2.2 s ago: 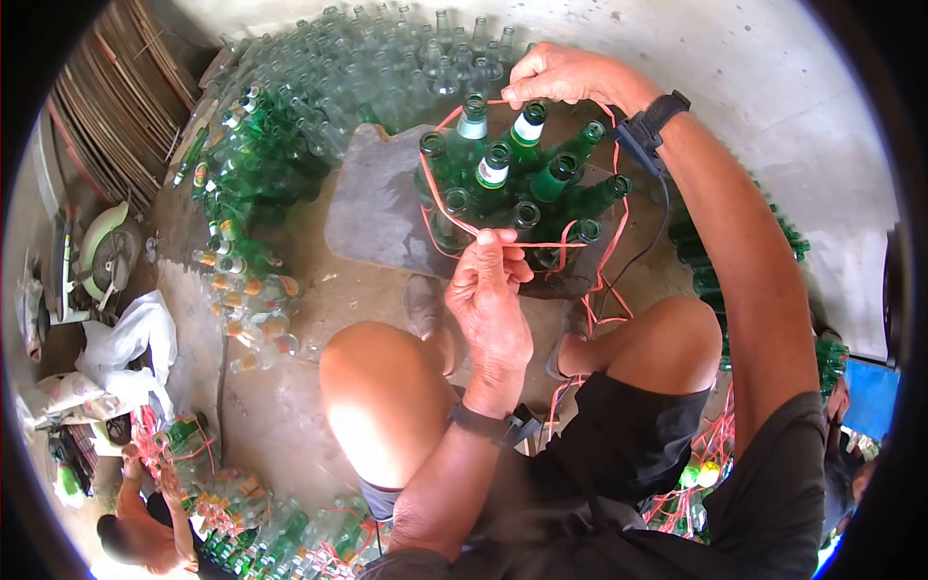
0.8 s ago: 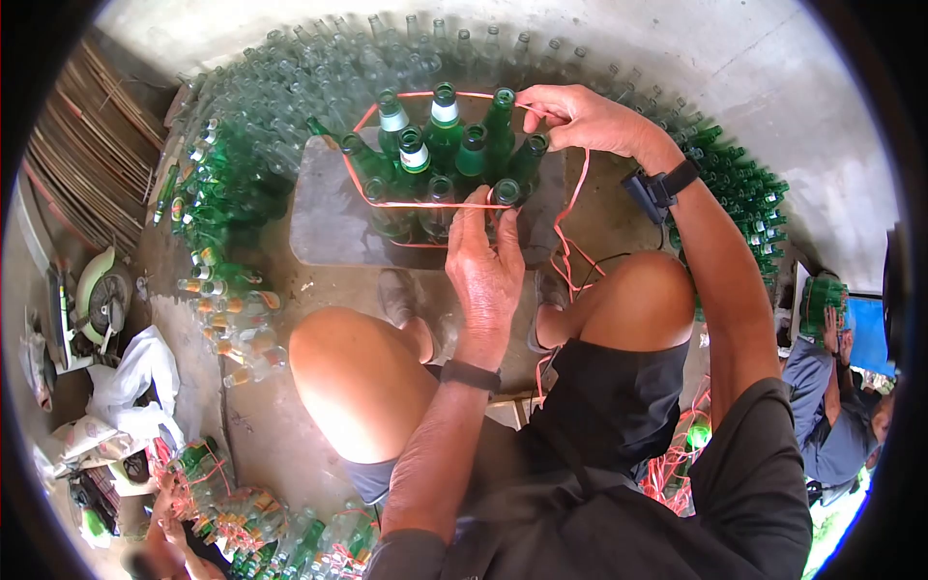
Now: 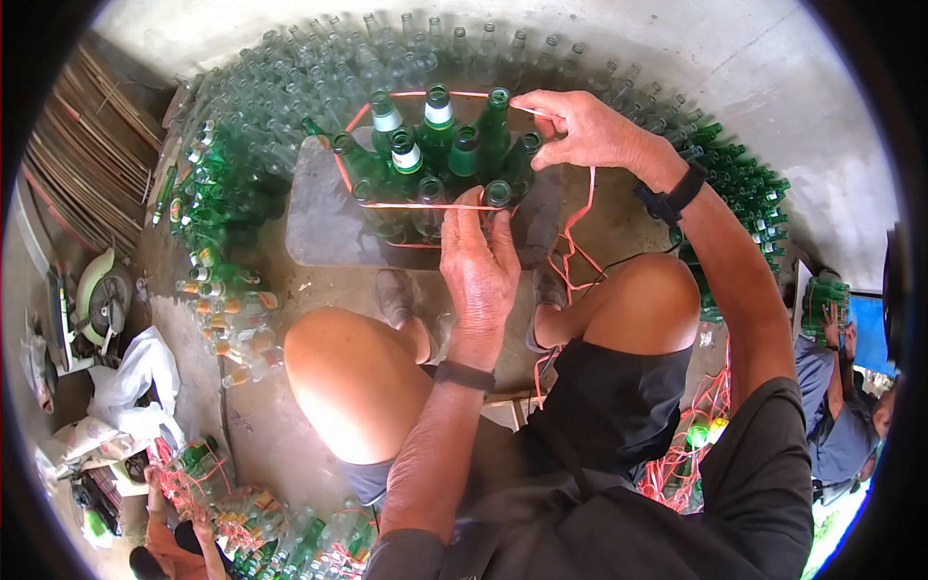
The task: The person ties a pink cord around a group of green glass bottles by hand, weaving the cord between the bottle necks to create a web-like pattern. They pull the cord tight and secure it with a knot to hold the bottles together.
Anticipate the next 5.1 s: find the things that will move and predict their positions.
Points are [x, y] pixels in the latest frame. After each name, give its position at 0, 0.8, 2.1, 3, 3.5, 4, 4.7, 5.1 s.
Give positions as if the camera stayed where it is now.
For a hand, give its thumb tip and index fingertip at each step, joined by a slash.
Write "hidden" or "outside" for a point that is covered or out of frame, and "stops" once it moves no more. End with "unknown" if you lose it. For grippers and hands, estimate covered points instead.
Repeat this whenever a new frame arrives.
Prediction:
pink cord: [478, 207] [479, 207] [480, 204] [480, 202] [482, 202] [478, 201] [456, 200] [452, 200]
right hand: [543, 163]/[511, 105] [539, 165]/[524, 116] [534, 159]/[555, 158] [531, 196]/[542, 192] [524, 217]/[532, 214] [509, 232]/[521, 229] [497, 233]/[496, 221] [484, 191]/[490, 189]

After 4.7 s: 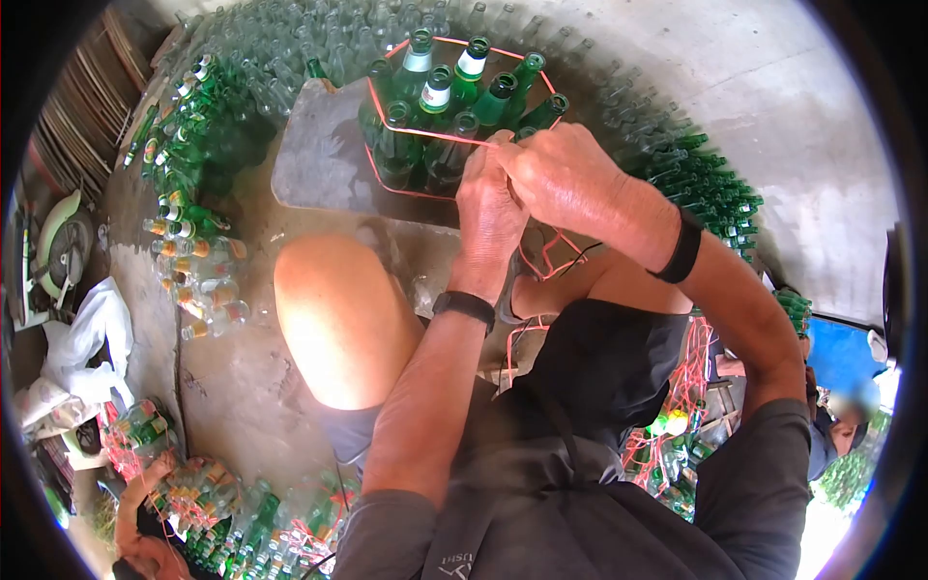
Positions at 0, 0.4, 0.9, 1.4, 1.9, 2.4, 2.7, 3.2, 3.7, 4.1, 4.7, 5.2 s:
pink cord: [481, 144] [477, 142] [493, 145] [498, 147] [499, 146] [503, 147] [505, 148] [505, 147] [513, 151] [515, 152] [507, 158] [475, 143]
left hand: [523, 168]/[512, 136] [522, 165]/[511, 136] [523, 165]/[511, 133] [522, 162]/[512, 130] [521, 161]/[511, 132] [518, 160]/[512, 131] [520, 162]/[512, 133] [522, 162]/[513, 134] [514, 168]/[501, 142] [509, 169]/[505, 178] [475, 164]/[473, 170] [474, 150]/[457, 170]
right hand: [521, 178]/[521, 167] [514, 137]/[520, 136] [512, 134]/[521, 129] [518, 118]/[529, 114] [543, 121]/[542, 126] [556, 154]/[556, 151] [549, 173]/[552, 168] [542, 172]/[547, 172] [535, 184]/[540, 185] [515, 200]/[521, 205] [553, 164]/[543, 159] [493, 134]/[490, 150]

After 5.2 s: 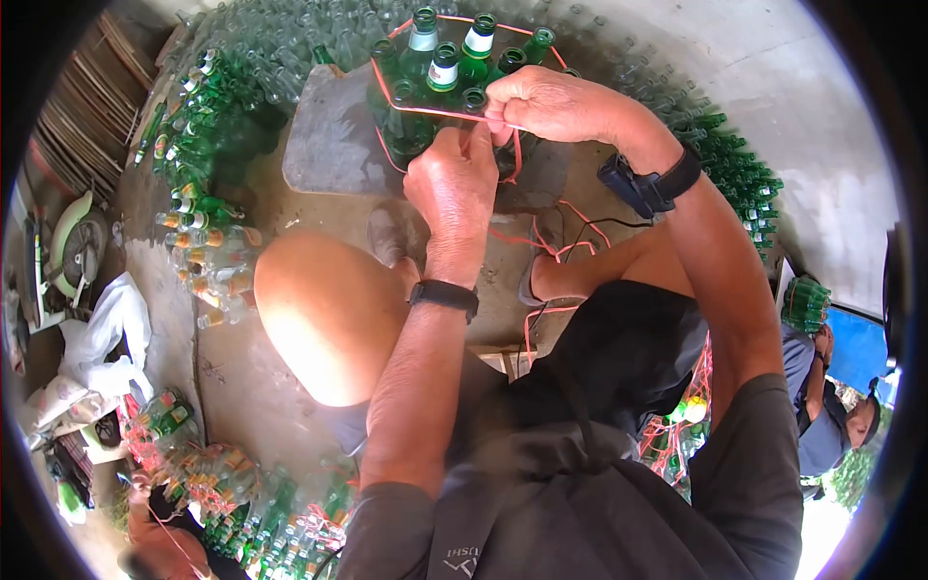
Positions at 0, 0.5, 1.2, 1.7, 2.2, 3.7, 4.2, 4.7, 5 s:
pink cord: [486, 120] [488, 120] [491, 119] [507, 119] [515, 118] [514, 120] [505, 120] [497, 119] [495, 119]
left hand: [485, 127]/[468, 148] [482, 128]/[473, 155] [487, 129]/[483, 150] [503, 125]/[502, 153] [510, 123]/[509, 138] [502, 140]/[508, 156] [484, 161]/[496, 178] [477, 153]/[483, 161] [478, 150]/[484, 159]
right hand: [503, 110]/[502, 127] [512, 113]/[512, 120] [531, 81]/[528, 82] [536, 91]/[550, 80] [545, 72]/[568, 52] [493, 45]/[498, 46] [496, 53]/[507, 49] [514, 121]/[501, 46] [515, 120]/[500, 45]

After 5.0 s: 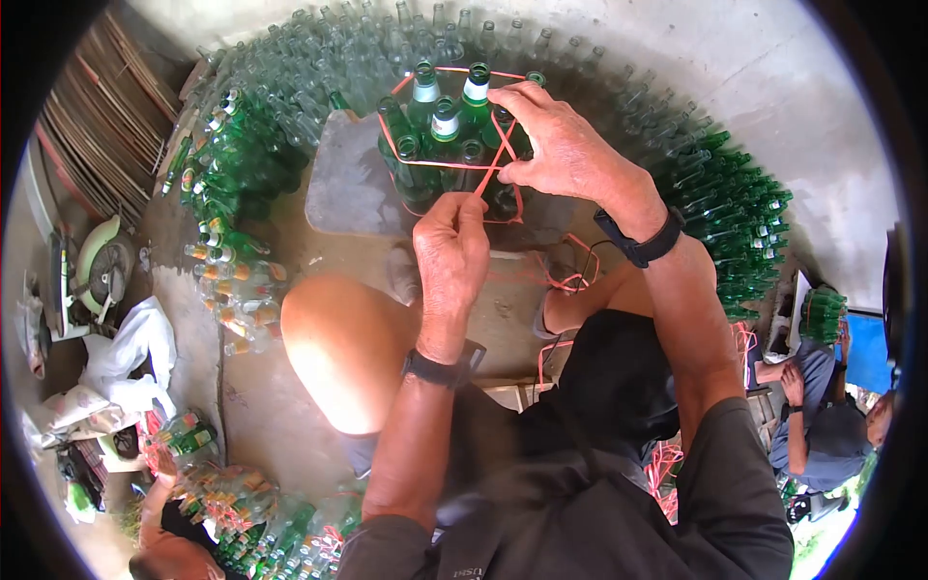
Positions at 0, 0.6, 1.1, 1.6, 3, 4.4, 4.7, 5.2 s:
left hand: [477, 197]/[484, 205] [469, 197]/[474, 198] [468, 200]/[473, 200] [476, 188]/[474, 189] [443, 132]/[445, 133] [445, 163]/[438, 164] [445, 170]/[439, 176] [444, 174]/[445, 177]

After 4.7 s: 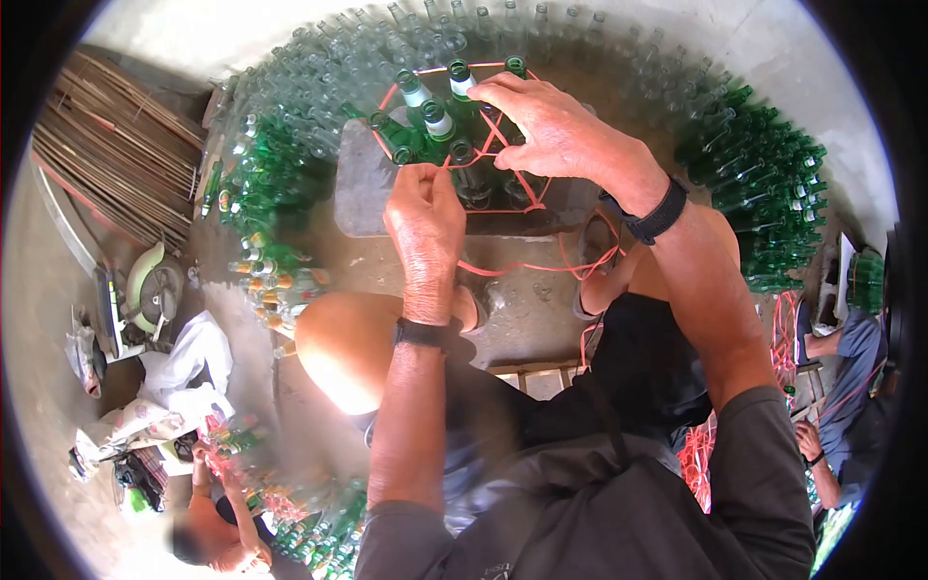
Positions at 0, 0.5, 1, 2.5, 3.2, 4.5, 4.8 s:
pink cord: [481, 155] [480, 155] [449, 164] [439, 160] [442, 158] stops
left hand: [441, 170]/[438, 177] [443, 174]/[446, 176] [439, 174]/[445, 176] [439, 169]/[451, 192] [443, 166]/[458, 189] [443, 161]/[450, 161] [443, 158]/[456, 160]
right hand: [506, 156]/[474, 93] [506, 154]/[473, 96] [485, 147]/[456, 99] [452, 145]/[448, 143] [439, 120]/[439, 116] [435, 96]/[432, 93] [429, 91]/[432, 90]

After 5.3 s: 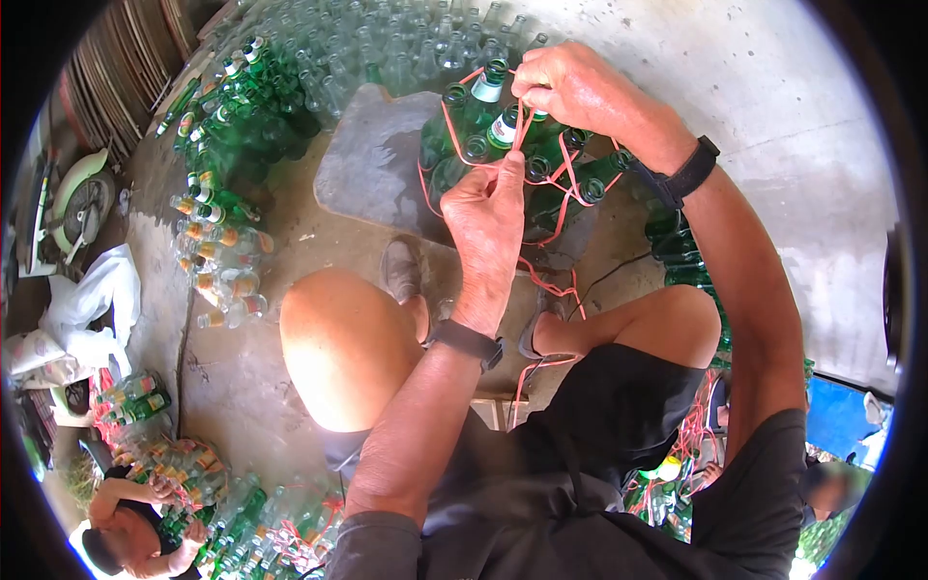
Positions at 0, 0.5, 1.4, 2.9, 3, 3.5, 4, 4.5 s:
pink cord: [519, 145] [517, 141] [512, 147] [511, 167] [511, 167] [515, 164] [506, 156] [502, 156]
left hand: [514, 158]/[519, 169] [511, 149]/[522, 183] [508, 157]/[517, 180] [493, 180]/[490, 178] [492, 177]/[488, 182] [496, 147]/[492, 148] [485, 125]/[482, 122] [480, 127]/[469, 119]
right hand: [528, 92]/[531, 89] [518, 88]/[524, 81] [516, 97]/[519, 105] [554, 182]/[564, 137] [566, 194]/[581, 148] [565, 195]/[568, 164] [574, 187]/[580, 168] [572, 208]/[592, 189]

